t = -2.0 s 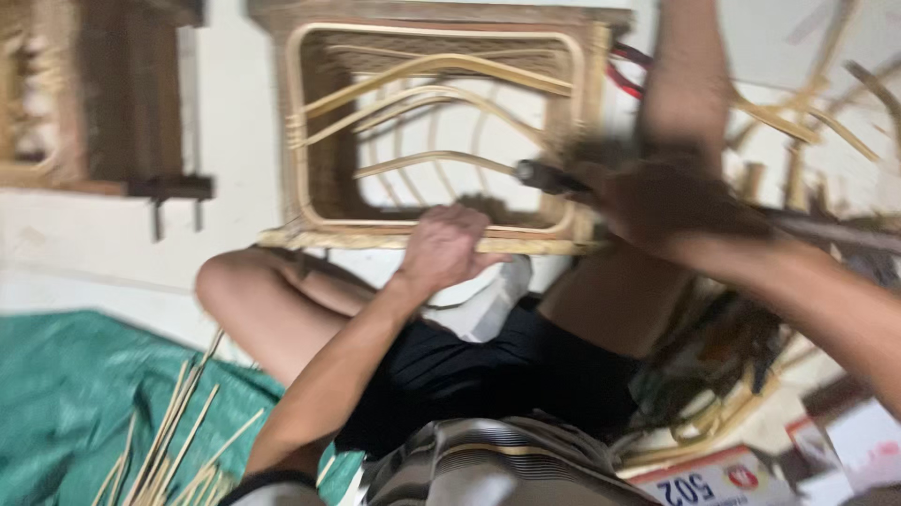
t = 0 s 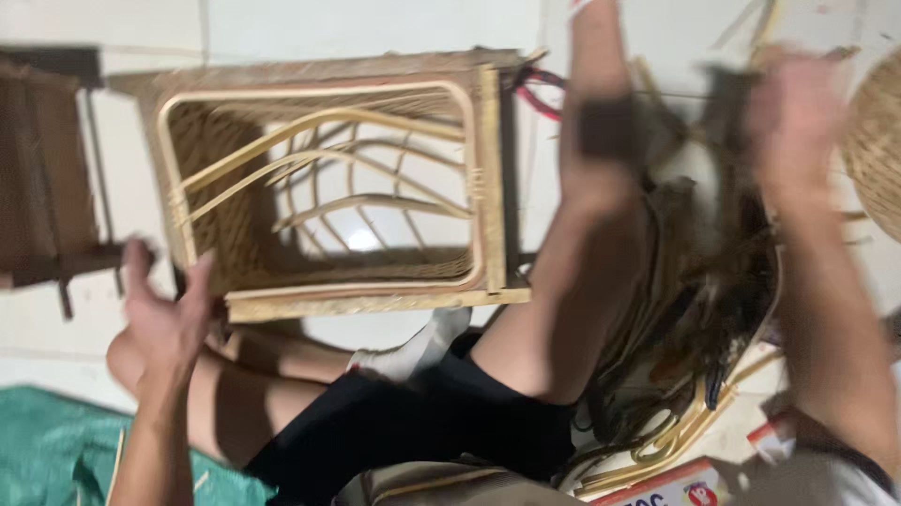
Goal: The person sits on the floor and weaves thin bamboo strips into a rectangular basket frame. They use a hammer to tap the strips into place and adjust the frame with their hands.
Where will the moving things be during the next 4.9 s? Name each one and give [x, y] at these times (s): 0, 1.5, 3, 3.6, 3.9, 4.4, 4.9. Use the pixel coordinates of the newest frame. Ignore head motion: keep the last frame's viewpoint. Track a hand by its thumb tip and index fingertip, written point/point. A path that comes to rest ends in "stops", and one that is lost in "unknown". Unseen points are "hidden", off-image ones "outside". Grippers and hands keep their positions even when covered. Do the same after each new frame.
woven basket in wooden frame: [327, 190] [349, 163] [353, 164] [373, 183] [362, 178] [357, 181] [348, 186]
left hand: [208, 262]/[153, 243] [215, 225]/[167, 206] [230, 227]/[150, 199] [346, 115]/[255, 29] [406, 100]/[351, 66] [399, 87]/[346, 75] [390, 97]/[327, 75]
right hand: [759, 88]/[740, 91] [208, 194]/[181, 184] [371, 164]/[392, 153] [512, 115]/[511, 143] [518, 127]/[517, 140] [516, 139]/[521, 125] [651, 324]/[655, 307]

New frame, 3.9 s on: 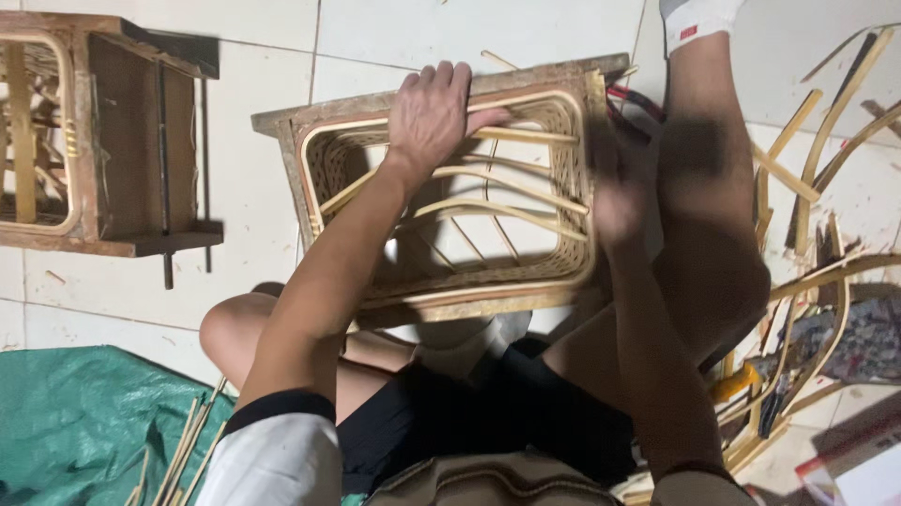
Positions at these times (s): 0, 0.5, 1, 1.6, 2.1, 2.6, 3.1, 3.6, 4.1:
woven basket in wooden frame: [450, 197] [446, 199] [435, 204] [412, 200] [443, 205] [459, 211] [448, 209] [447, 211] [453, 217]
bent bamboo strip: hidden hidden hidden hidden [883, 229] [628, 226] [600, 217] [588, 227] [584, 234]
left hand: [506, 128]/[453, 94] [499, 115]/[445, 102] [486, 124]/[426, 102] [494, 119]/[432, 110] [537, 126]/[474, 104] [540, 157]/[525, 120] [506, 321]/[495, 296] [515, 331]/[497, 305] [530, 137]/[479, 87]
right hand: [604, 155]/[599, 168] [601, 167]/[604, 153] [742, 350]/[745, 334] [738, 247]/[770, 229] [808, 200]/[824, 179] [636, 134]/[619, 128] [578, 118]/[560, 115] [568, 139]/[564, 112] [556, 137]/[545, 124]

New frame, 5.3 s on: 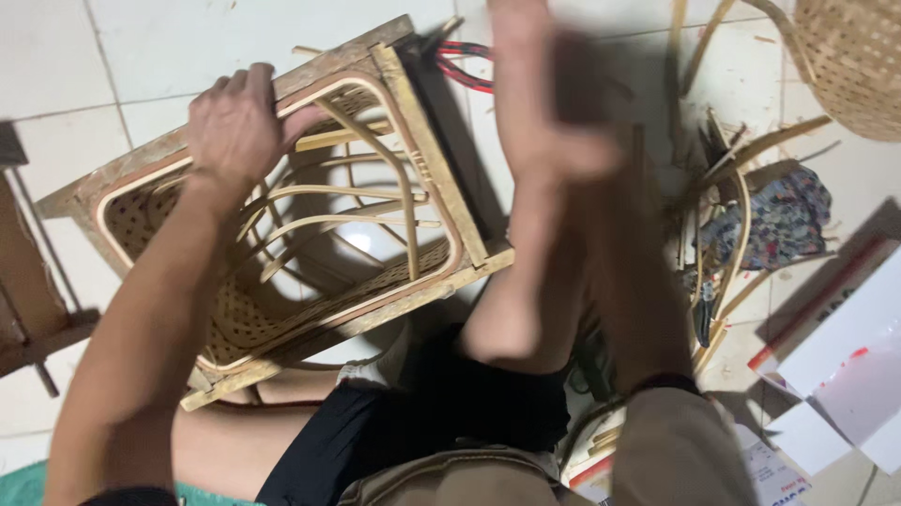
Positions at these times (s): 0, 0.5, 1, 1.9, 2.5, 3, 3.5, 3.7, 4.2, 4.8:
woven basket in wooden frame: [282, 218] [300, 220] [288, 215] [312, 207] [321, 203] [287, 210] stops
bent bamboo strip: hidden [641, 63] [454, 99] [375, 219] [391, 215] [378, 234] [344, 196] stops
left hand: [323, 120]/[258, 89] [346, 123]/[280, 109] [308, 114]/[251, 69] [366, 329]/[343, 306] [311, 122]/[256, 82] [276, 150]/[294, 90] [245, 203]/[237, 175] [323, 351]/[300, 304] [324, 341]/[297, 309] [309, 313]/[316, 302]
right hand: [499, 80]/[524, 49] [668, 89]/[668, 86] [576, 63]/[570, 69] [303, 108]/[285, 85] [325, 132]/[319, 107] [304, 146]/[302, 123] [625, 179]/[631, 174] [591, 205]/[601, 200] [660, 198]/[674, 197] [573, 194]/[581, 192]

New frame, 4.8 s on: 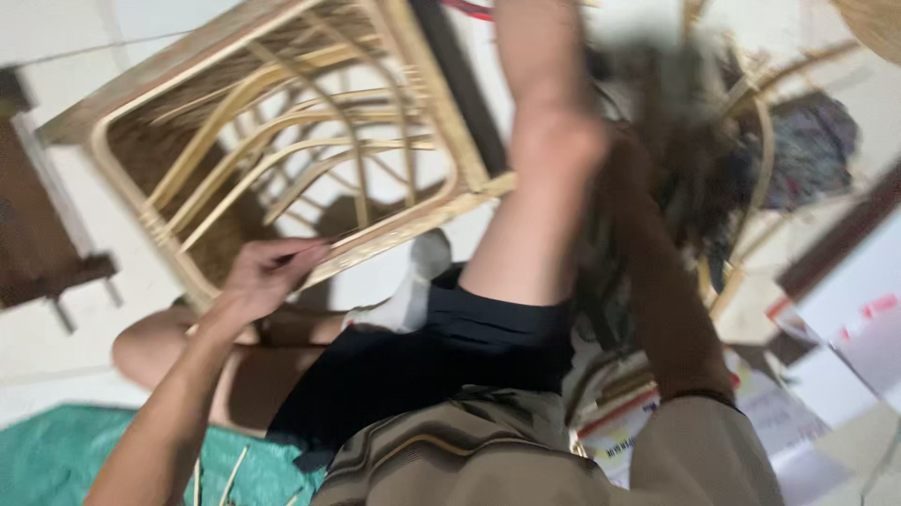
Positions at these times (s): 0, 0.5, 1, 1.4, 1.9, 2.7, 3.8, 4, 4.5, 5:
woven basket in wooden frame: [289, 141] [307, 147] [309, 145] [307, 143] [288, 150] [298, 157] [294, 151] [298, 146] [277, 157] [298, 145]
hammer: hidden hidden hidden hidden hidden hidden [552, 258] [380, 271] [347, 251] [271, 311]
bent bamboo strip: hidden [660, 205] [337, 178] [329, 176] [352, 176] [293, 122] stops
left hand: [319, 255]/[326, 245] [351, 273]/[338, 253] [345, 275]/[340, 250] [338, 269]/[340, 248] [247, 151]/[244, 135] [220, 106]/[240, 50] [297, 307]/[281, 277] [296, 306]/[282, 275] [292, 312]/[249, 275] [204, 313]/[212, 287]
right hand: [593, 131]/[601, 129] [578, 18]/outside [257, 54]/[249, 9] [242, 56]/[228, 16] [272, 81]/[266, 51] [271, 135]/[270, 70] [545, 290]/[556, 292] [395, 304]/[393, 279] [370, 281]/[371, 263] [303, 334]/[287, 300]

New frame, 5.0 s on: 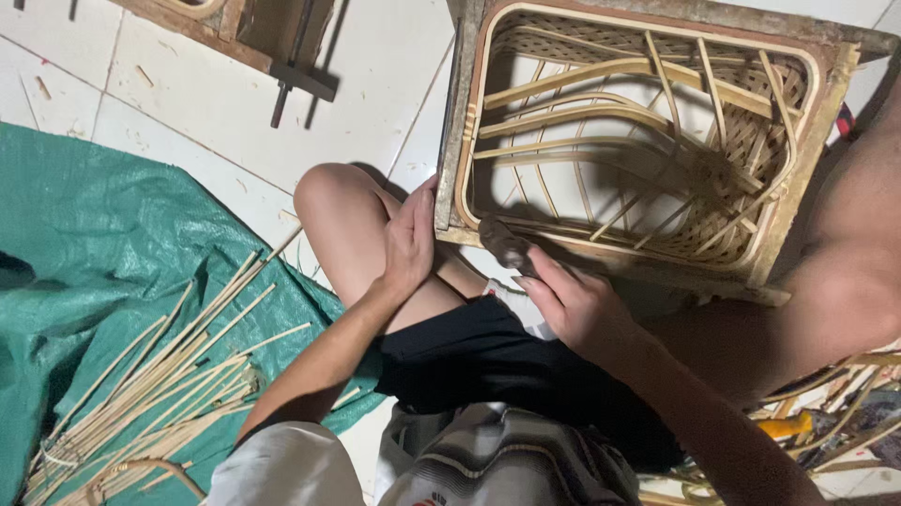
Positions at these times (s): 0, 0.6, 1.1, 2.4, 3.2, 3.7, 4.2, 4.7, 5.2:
woven basket in wooden frame: [636, 141] [636, 141] [636, 135] [636, 140] [628, 147] [592, 153] [561, 120] [553, 122] [579, 121]
hammer: [510, 250] [470, 115] [478, 82] outside outside [825, 388] [762, 374] [719, 364] [719, 364]
left hand: [426, 203]/[434, 183] [421, 197]/[434, 185] [470, 211]/[437, 161] [473, 164]/[429, 104] [502, 262]/[495, 216] [515, 272]/[500, 241] [476, 262]/[462, 229] [470, 259]/[470, 212] [496, 255]/[490, 216]
right hand: [524, 290]/[532, 252] [478, 140]/[481, 105] [491, 116]/[475, 80] [517, 23]/[498, 11] outside [686, 386]/[685, 379] [649, 362]/[643, 370] [776, 342]/[785, 342] outside

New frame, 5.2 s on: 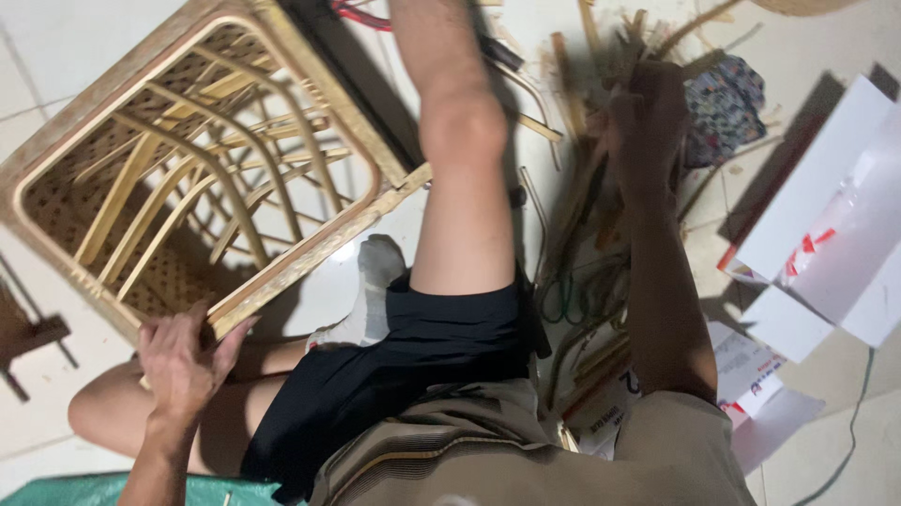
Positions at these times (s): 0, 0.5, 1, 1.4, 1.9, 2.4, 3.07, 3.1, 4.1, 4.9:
woven basket in wooden frame: [200, 176] [249, 171] [256, 160] [240, 177] [247, 184] [202, 203] [198, 236] [199, 236] [180, 176] [170, 187]
bent bamboo strip: [619, 91] [272, 224] [230, 225] [232, 229] [257, 236] [157, 224] stops
short flat bamboo strip: [535, 126] hidden hidden hidden hidden hidden [527, 4] [514, 20] [495, 116] [495, 116]
left hand: [250, 325]/[209, 307] [271, 323]/[239, 298] [258, 334]/[235, 305] [112, 149]/[92, 115] [109, 168]/[118, 110] [79, 254]/[46, 225] [228, 367]/[188, 357] [228, 366]/[187, 357] [190, 354]/[142, 344] [186, 356]/[140, 346]
right hand: [625, 94]/[630, 76] [208, 103]/[204, 54] [146, 116]/[141, 71] [144, 142]/[125, 109] [165, 156]/[133, 127] [393, 80]/[392, 42] [540, 1]/[551, 5] [534, 6]/[546, 9] [581, 255]/[588, 243] [637, 199]/[646, 196]

